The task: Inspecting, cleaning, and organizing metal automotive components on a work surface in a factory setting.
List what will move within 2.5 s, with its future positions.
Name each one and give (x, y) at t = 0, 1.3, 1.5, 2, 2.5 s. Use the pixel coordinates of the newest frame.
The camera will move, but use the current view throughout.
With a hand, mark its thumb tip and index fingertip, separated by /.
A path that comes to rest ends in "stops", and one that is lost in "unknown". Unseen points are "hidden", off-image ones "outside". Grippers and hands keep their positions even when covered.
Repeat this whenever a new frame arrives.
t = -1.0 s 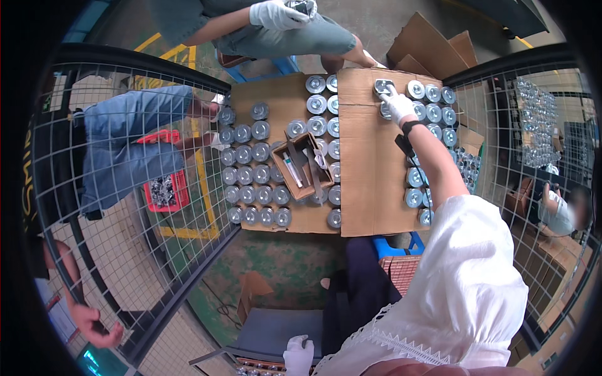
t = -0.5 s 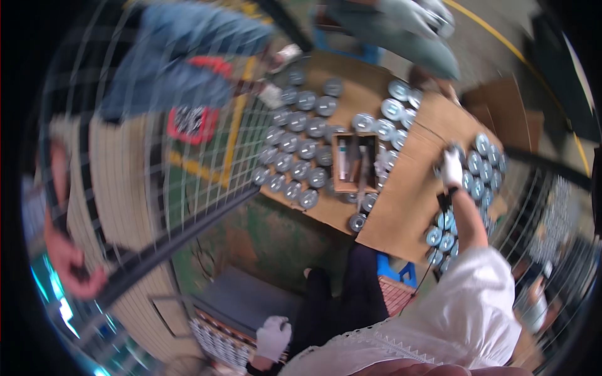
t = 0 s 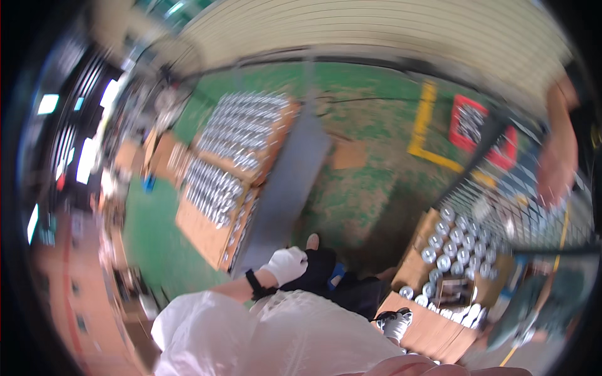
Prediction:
silver metal piston: (404, 315) (190, 178) (196, 180) (195, 182) (189, 184)
left hand: (306, 263)/(304, 261) (210, 227)/(204, 230) stops
right hand: (404, 308)/(408, 305) (193, 185)/(195, 185) (199, 186)/(201, 185) (198, 188)/(198, 186) (215, 200)/(212, 197)

